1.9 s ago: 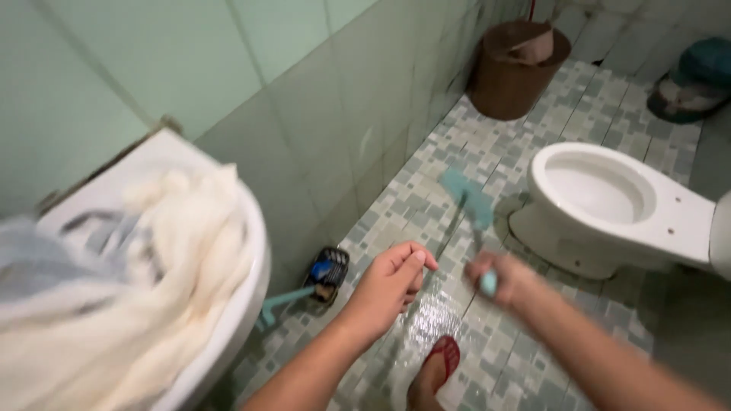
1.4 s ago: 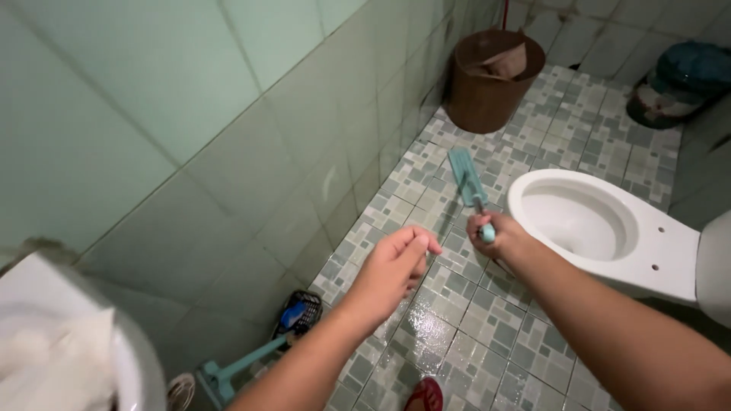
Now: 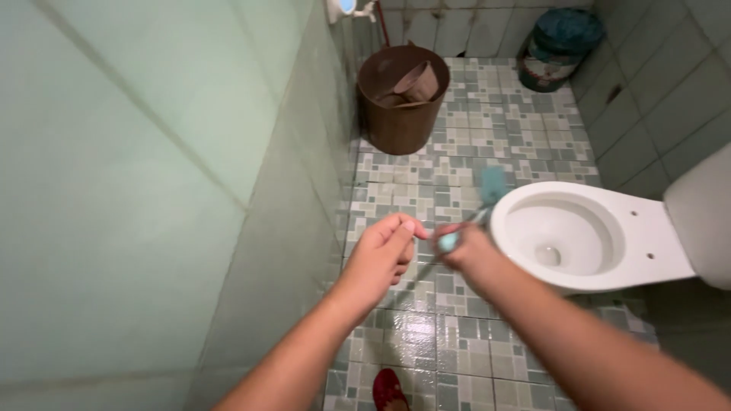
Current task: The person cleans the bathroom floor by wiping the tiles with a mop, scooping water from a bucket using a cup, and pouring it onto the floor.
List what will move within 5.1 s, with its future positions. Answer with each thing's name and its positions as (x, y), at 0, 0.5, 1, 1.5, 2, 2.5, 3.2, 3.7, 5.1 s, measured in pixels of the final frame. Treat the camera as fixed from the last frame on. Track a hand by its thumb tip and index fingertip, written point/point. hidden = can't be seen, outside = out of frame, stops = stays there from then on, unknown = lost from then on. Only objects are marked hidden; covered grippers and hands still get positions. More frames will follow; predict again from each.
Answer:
teal flat mop: (477, 216) (572, 144) (576, 97) (576, 51) (593, 51) (616, 32) outside outside outside
left hand: (410, 224)/(424, 241) (471, 129)/(481, 145) (567, 2)/(568, 18) outside outside outside outside outside outside
right hand: (457, 225)/(455, 227) (522, 148)/(521, 147) (558, 108)/(558, 107) (562, 56)/(565, 56) (575, 57)/(575, 54) (602, 36)/(599, 34) outside outside outside

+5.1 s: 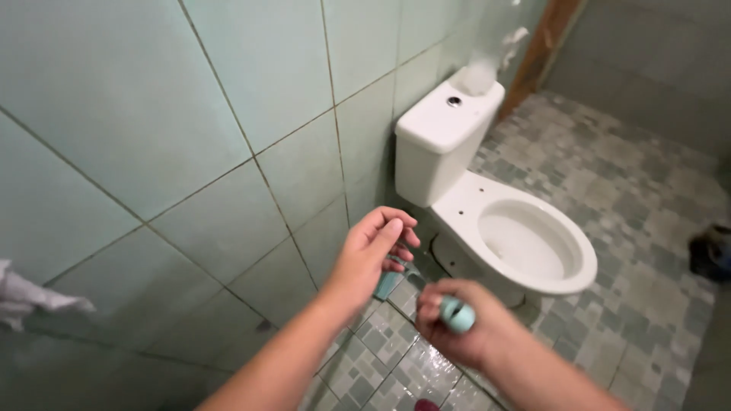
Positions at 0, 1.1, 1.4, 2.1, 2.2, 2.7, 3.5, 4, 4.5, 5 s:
teal flat mop: (419, 283) (457, 269) (424, 321) (413, 325) (429, 300) (433, 322) (453, 346) (448, 316) (461, 290) (472, 333)
left hand: (399, 227)/(413, 231) (394, 336)/(399, 330) (394, 341)/(394, 359) (390, 336)/(379, 359) (389, 326)/(375, 355) (403, 346)/(420, 340) (398, 351)/(419, 342) (419, 361)/(440, 354) (429, 348)/(450, 345) (437, 356)/(458, 354)
right hand: (431, 291)/(439, 296) (468, 303)/(464, 321) (438, 384)/(434, 384) (431, 394)/(426, 391) (446, 343)/(438, 359) (444, 400)/(447, 385) outside (476, 374)/(459, 379) (499, 335)/(486, 339) (501, 392)/(485, 394)

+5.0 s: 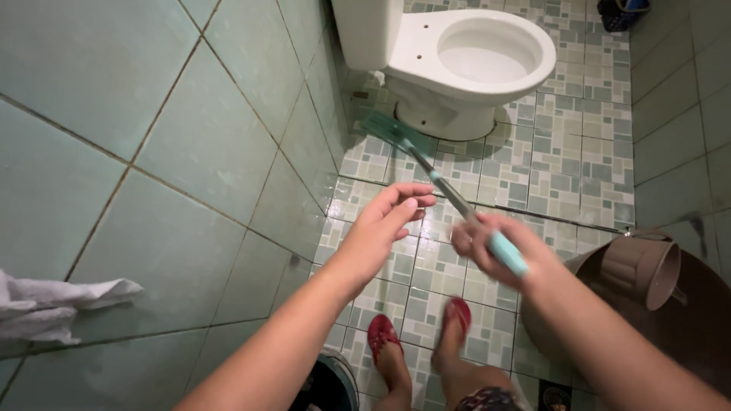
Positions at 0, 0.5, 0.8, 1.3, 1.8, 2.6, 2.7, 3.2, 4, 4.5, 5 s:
teal flat mop: (435, 177) (470, 207) (512, 216) (518, 223) (540, 228) (612, 235) (616, 222) (648, 232) (657, 148) (622, 134) (646, 164)
left hand: (411, 201)/(429, 192) (445, 219)/(463, 210) (493, 234)/(511, 228) (519, 246)/(535, 238) (526, 265)/(543, 259) (593, 285)/(607, 278) (608, 290)/(622, 284) (646, 287)/(660, 281) (659, 164)/(670, 165) (617, 75)/(631, 82) (604, 66)/(618, 73)
right hand: (479, 213)/(467, 223) (546, 257)/(546, 266) (567, 266)/(567, 281) (538, 281)/(536, 271) (556, 268)/(541, 277) (628, 273)/(615, 286) (633, 259)/(628, 277) (670, 275)/(663, 290) (685, 186)/(661, 188) (661, 167)/(651, 171) (698, 232)/(674, 232)

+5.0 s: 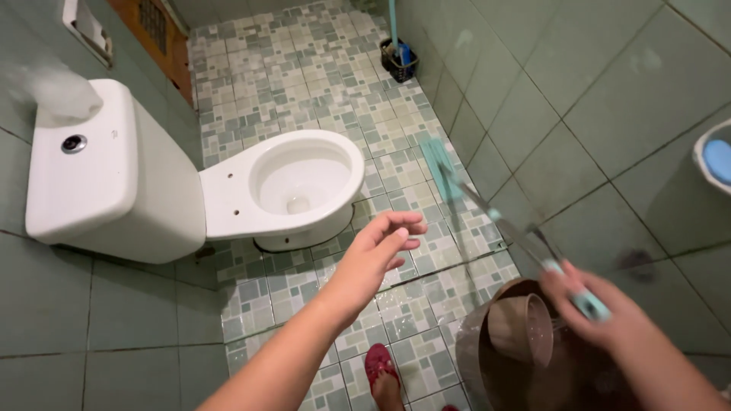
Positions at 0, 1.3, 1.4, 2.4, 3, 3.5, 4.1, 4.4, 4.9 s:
teal flat mop: (493, 213) (547, 198) (558, 217) (607, 289) (533, 224) (507, 197) (513, 236) (455, 167) (428, 177)
left hand: (401, 234)/(419, 223) (656, 328)/(662, 309) (663, 332)/(666, 313) (660, 323)/(663, 304) (646, 314)/(645, 292) (616, 297)/(614, 274) (520, 261)/(526, 243) (483, 247)/(493, 231) (381, 204)/(396, 193)
right hand: (564, 260)/(547, 267) (597, 227)/(590, 234) (622, 257)/(609, 261) (684, 368)/(667, 341) (569, 267)/(560, 275) (553, 232)/(539, 233) (566, 259)/(552, 250) (487, 190)/(487, 190) (475, 187)/(475, 194)

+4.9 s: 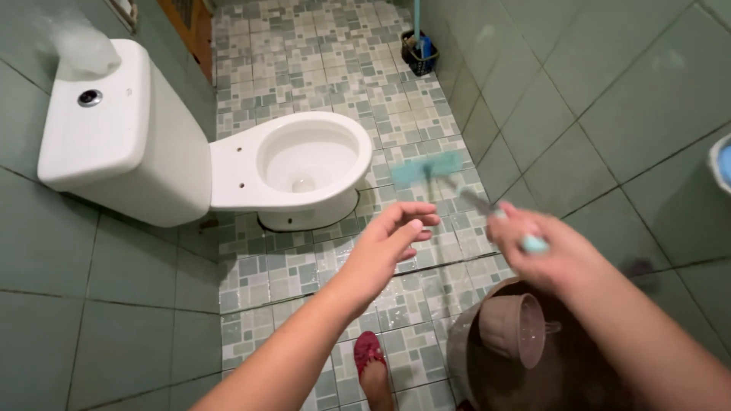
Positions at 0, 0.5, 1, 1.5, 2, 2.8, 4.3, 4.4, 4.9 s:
teal flat mop: (461, 193) (430, 187) (449, 117) (474, 108) (459, 80) (463, 51) outside outside outside
left hand: (418, 222)/(433, 210) (386, 204)/(403, 196) (421, 186)/(434, 178) (462, 93)/(470, 91) (454, 59)/(460, 60) (448, 18)/(453, 19) outside outside outside
right hand: (511, 208)/(511, 216) (472, 219)/(471, 231) (479, 140)/(472, 149) (527, 131)/(521, 144) (513, 106)/(505, 116) (523, 64)/(516, 74) (419, 0)/(418, 5) outside outside

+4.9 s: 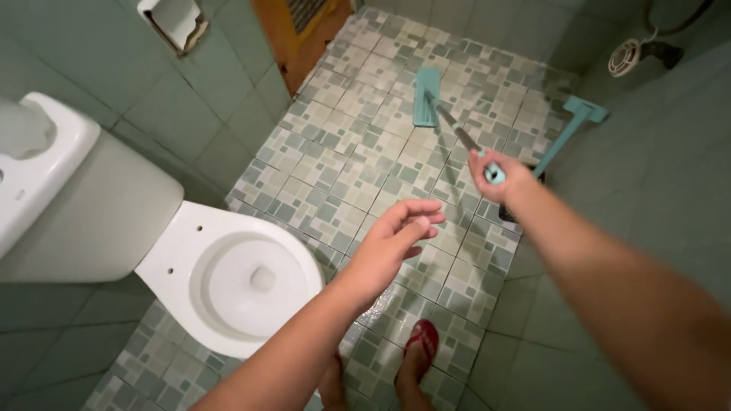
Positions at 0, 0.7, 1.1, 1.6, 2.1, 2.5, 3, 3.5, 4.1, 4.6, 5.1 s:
teal flat mop: (456, 128) (533, 135) (525, 179) (523, 176) (500, 104) (392, 138) (283, 59) (133, 46) (61, 50) (85, 51) (168, 75)
clear plastic bottle with red cap: (14, 126) (14, 126) (14, 126) (14, 126) (14, 126) (14, 126) (14, 126) (14, 126) outside outside (259, 92)
left hand: (424, 223)/(438, 210) (462, 218)/(474, 209) (474, 219)/(487, 209) (460, 204)/(471, 194) (427, 153)/(437, 144) (340, 87)/(351, 81) (200, 61)/(211, 53) (42, 20)/(27, 12) outside (24, 22)/(39, 34) (165, 81)/(170, 86)
right hand: (486, 157)/(480, 157) (553, 166)/(549, 169) (543, 198)/(545, 202) (528, 210)/(529, 220) (508, 127)/(508, 136) (426, 171)/(424, 184) (278, 60)/(277, 66) (39, 10)/(87, 53) outside (30, 3)/outside (214, 80)/(222, 54)

